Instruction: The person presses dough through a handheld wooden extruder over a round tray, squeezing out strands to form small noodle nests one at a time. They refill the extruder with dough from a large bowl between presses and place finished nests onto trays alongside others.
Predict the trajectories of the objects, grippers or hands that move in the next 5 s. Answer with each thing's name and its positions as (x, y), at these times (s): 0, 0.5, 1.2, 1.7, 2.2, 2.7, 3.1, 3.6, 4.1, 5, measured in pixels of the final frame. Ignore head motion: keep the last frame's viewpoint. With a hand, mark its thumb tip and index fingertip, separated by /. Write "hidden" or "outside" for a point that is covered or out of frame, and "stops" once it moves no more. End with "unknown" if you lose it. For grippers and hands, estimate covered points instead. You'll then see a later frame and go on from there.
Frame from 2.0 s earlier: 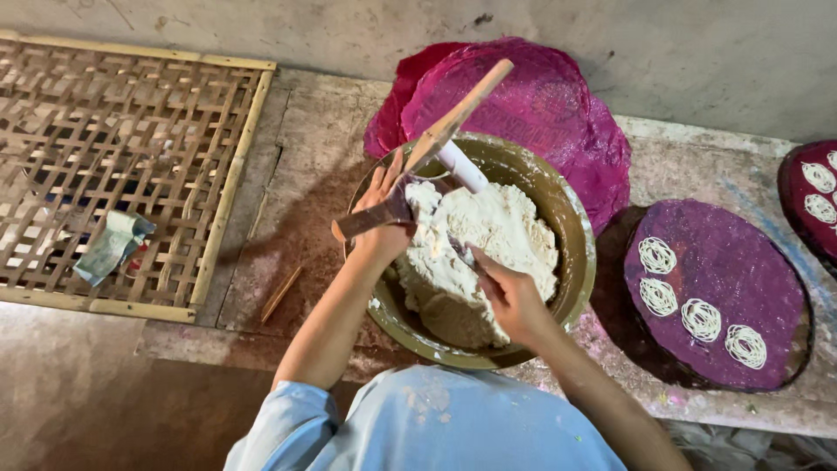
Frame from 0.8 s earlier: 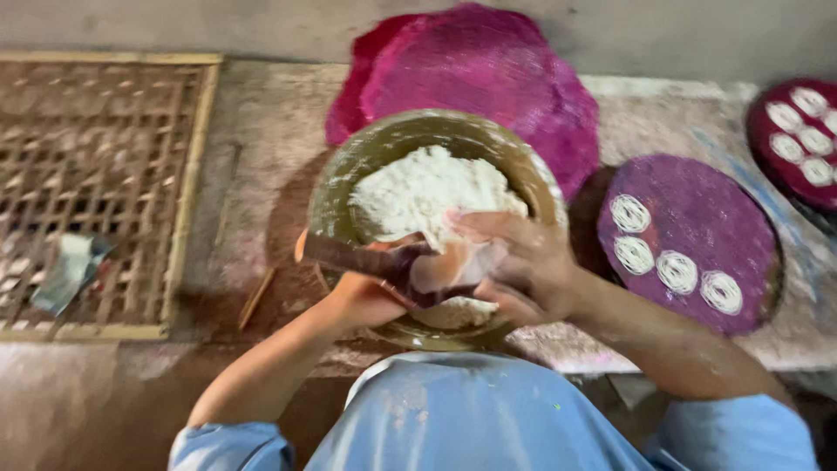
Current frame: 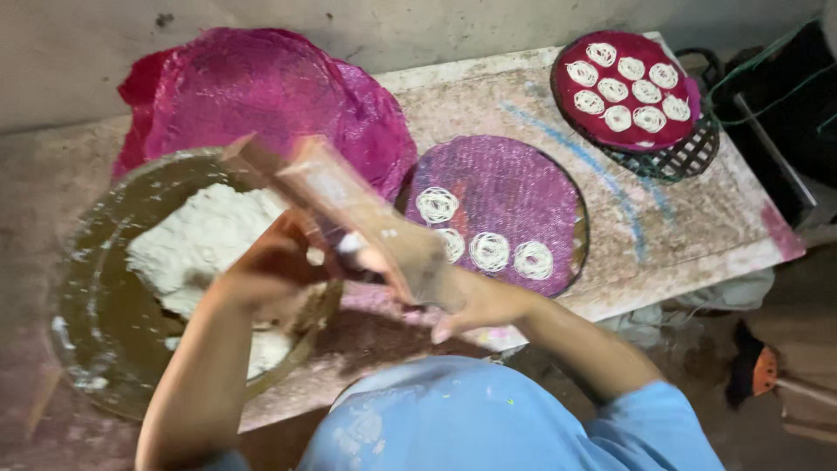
wooden dough extruder: (379, 249) (631, 205) (271, 216) (460, 173) (504, 198) (469, 187) (465, 183) (471, 179) (496, 168) (525, 175)
left hand: (334, 266)/(339, 224) (428, 161)/(428, 155) (444, 257)/(406, 248) (350, 208)/(369, 179) (408, 179)/(415, 139) (358, 160)/(380, 151) (360, 146)/(378, 142) (370, 141)/(410, 132) (425, 222)/(415, 195) (436, 131)/(451, 133)
right hand: (442, 338)/(407, 287) (645, 297)/(599, 225) (332, 266)/(317, 261) (537, 179)/(482, 218) (565, 208)/(543, 250) (519, 199)/(519, 243) (512, 199)/(519, 236) (520, 192)/(519, 220) (541, 185)/(528, 210) (564, 190)/(578, 225)

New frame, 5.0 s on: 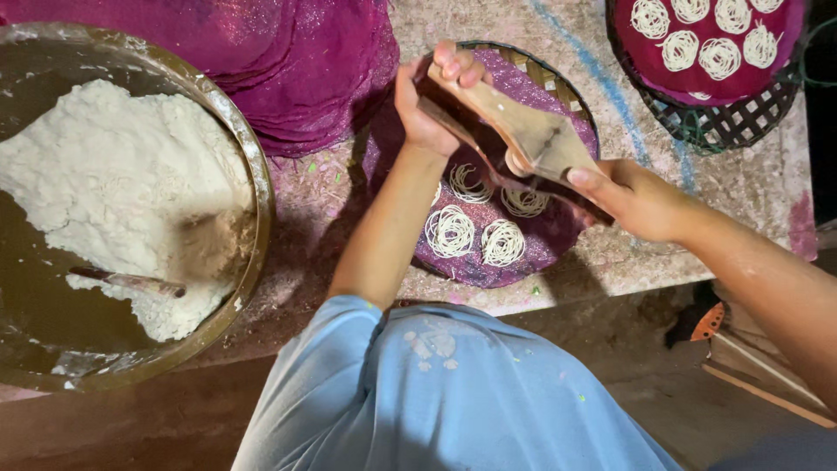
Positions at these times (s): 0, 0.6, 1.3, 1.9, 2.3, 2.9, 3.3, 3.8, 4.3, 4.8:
wooden dough extruder: (526, 144) (530, 130) (534, 109) (449, 101) (441, 100) (448, 71) (487, 53) (462, 40) (471, 40) (494, 16)
left hand: (414, 52)/(436, 62) (430, 34)/(467, 45) (437, 125)/(437, 91) (298, 27)/(339, 45) (287, 20)/(331, 36) (366, 52)/(409, 69) (364, 83)/(367, 70) outside outside outside/(469, 40)
right hand: (571, 174)/(576, 214) (578, 163)/(578, 194) (574, 146)/(554, 172) (494, 113)/(511, 154) (484, 109)/(499, 148) (496, 89)/(505, 113) (531, 81)/(526, 120) (507, 56)/(511, 82) (517, 53)/(526, 92) (543, 35)/(545, 73)

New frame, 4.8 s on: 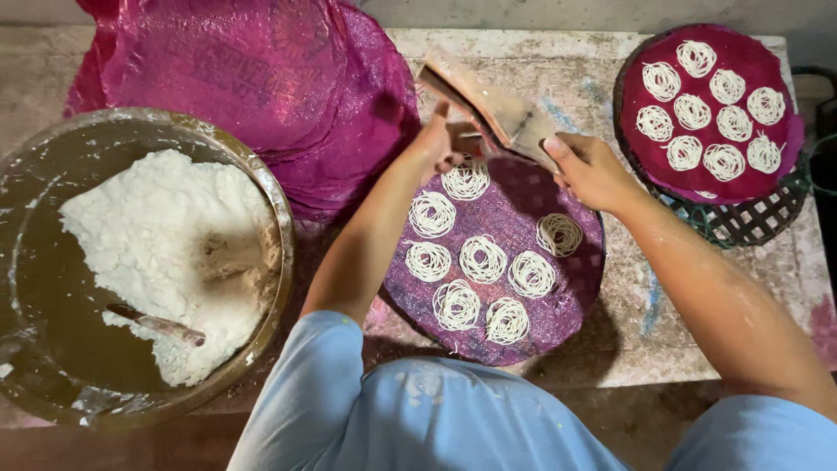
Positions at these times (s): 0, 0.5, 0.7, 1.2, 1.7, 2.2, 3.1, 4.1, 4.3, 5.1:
wooden dough extruder: (507, 122) (530, 109) (452, 185) outside (170, 336) (59, 312) outside (0, 306) (79, 306) (77, 277)
metal spoon: (157, 324) (157, 324) (157, 324) (157, 324) (157, 324) (157, 324) hidden (96, 361) (145, 301) (4, 359)
left hand: (446, 92)/(487, 134) (452, 152)/(445, 111) (450, 220)/(470, 180) (176, 464)/(203, 412) (152, 391)/(187, 361) (81, 351)/(99, 326) (29, 313)/outside (45, 310)/outside (108, 335)/(82, 282) (48, 309)/(69, 269)
right hand: (549, 141)/(552, 170) (552, 158)/(553, 158) (516, 264)/(544, 217) outside (256, 332)/(197, 331) (451, 353)/(464, 342) (198, 310)/(205, 305) (137, 366)/(124, 343) (191, 302)/(191, 280) (106, 365)/(74, 330)

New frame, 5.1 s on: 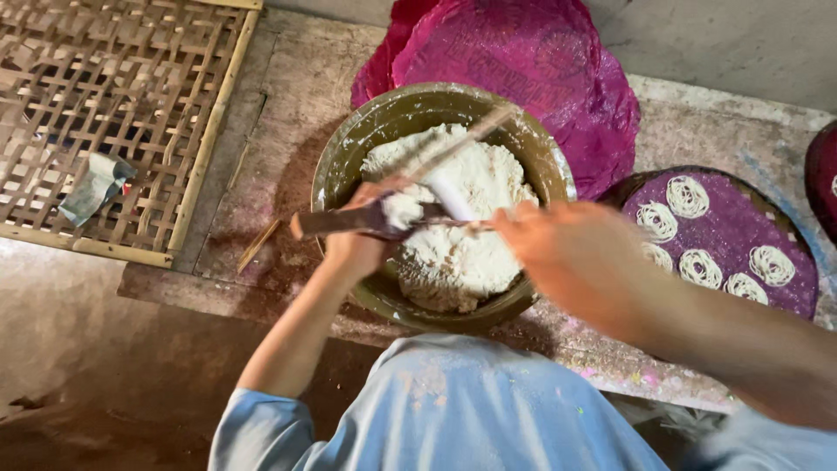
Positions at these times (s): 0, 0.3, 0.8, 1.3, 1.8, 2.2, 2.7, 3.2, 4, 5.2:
wooden dough extruder: (405, 199) (424, 195) (386, 157) (339, 133) (639, 285) (780, 376) (646, 249) (499, 214) (764, 247) (817, 202)
metal spoon: (460, 224) (454, 216) (453, 229) (453, 255) (446, 259) stops
left hand: (385, 217)/(394, 193) (421, 218)/(416, 162) (389, 178)/(387, 145) (361, 155)/(352, 135) (570, 317)/(576, 274) (752, 384)/(752, 344) (594, 269)/(593, 238) (446, 137)/(404, 134) (682, 118)/(746, 84) (742, 125)/(761, 128)
right hand: (534, 245)/(507, 216) (490, 242)/(466, 209) (472, 254)/(459, 215) (482, 279)/(458, 243) (764, 266)/(749, 175) outside (750, 344)/(653, 295) (559, 277)/(538, 206) outside/(747, 301) outside/(831, 273)

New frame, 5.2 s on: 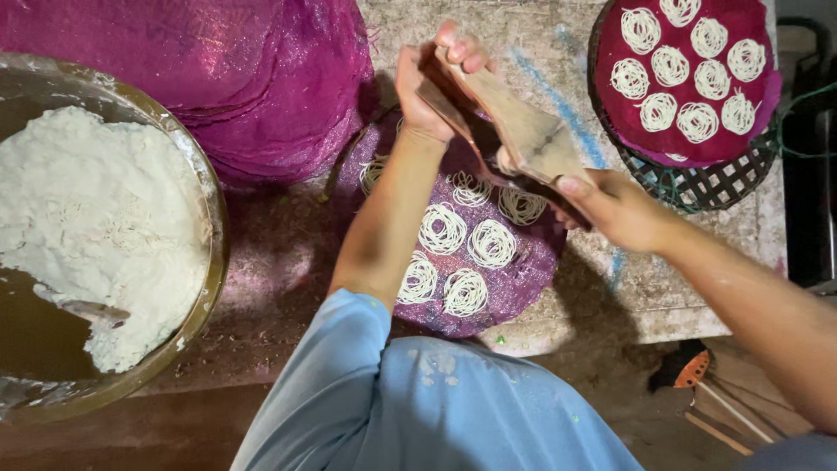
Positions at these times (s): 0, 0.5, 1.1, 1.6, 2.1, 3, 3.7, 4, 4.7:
wooden dough extruder: (521, 137) (528, 132) (555, 119) (538, 106) (521, 85) (542, 67) (609, 149) (634, 213) (686, 264)
round pink mesh sheet: (177, 42) (177, 42) (177, 42) (177, 42) (177, 42) (177, 42) outside outside (443, 173)
left hand: (422, 44)/(440, 47) (423, 35)/(456, 30) (464, 162)/(454, 116) outside/(453, 6) outside (458, 59)/(460, 55) (232, 41)/(205, 0) (243, 40)/(227, 32) (451, 252)/(475, 233)
right hand: (565, 180)/(559, 212) (575, 168)/(567, 204) (596, 163)/(576, 183) (582, 130)/(571, 179) (561, 110)/(566, 150) (575, 104)/(571, 131) (623, 201)/(577, 177) (639, 273)/(607, 227) (681, 322)/(645, 268)

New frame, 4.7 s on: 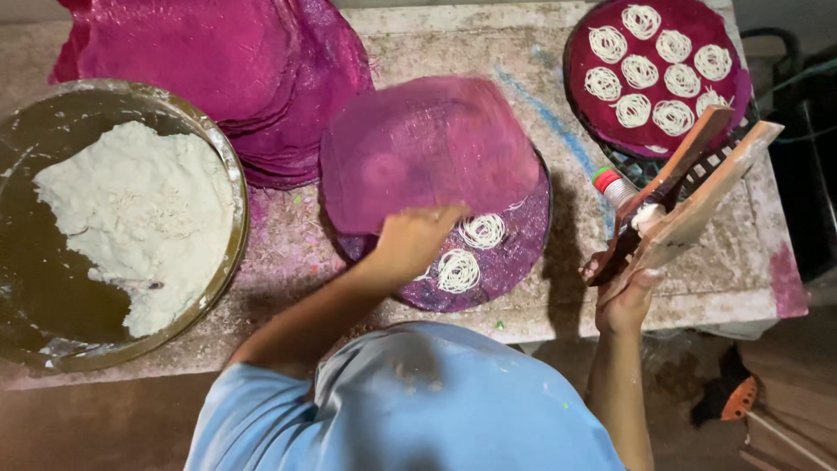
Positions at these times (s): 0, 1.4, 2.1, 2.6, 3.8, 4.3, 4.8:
wooden dough extruder: (660, 225) (421, 231) (441, 206) (439, 202) (377, 180) (399, 160) (428, 139)
round pink mesh sheet: (429, 154) (443, 198) stops
left hand: (440, 227)/(461, 207) (298, 164)/(337, 182) (324, 147)/(357, 162) (390, 192)/(413, 197) (261, 127)/(295, 146) (322, 124)/(369, 126) (353, 224)/(349, 178)
right hand: (660, 277)/(628, 238) (462, 249)/(483, 280) (483, 224)/(501, 232) (481, 226)/(492, 237) (422, 187)/(432, 203) (442, 170)/(449, 181) (466, 154)/(472, 180)

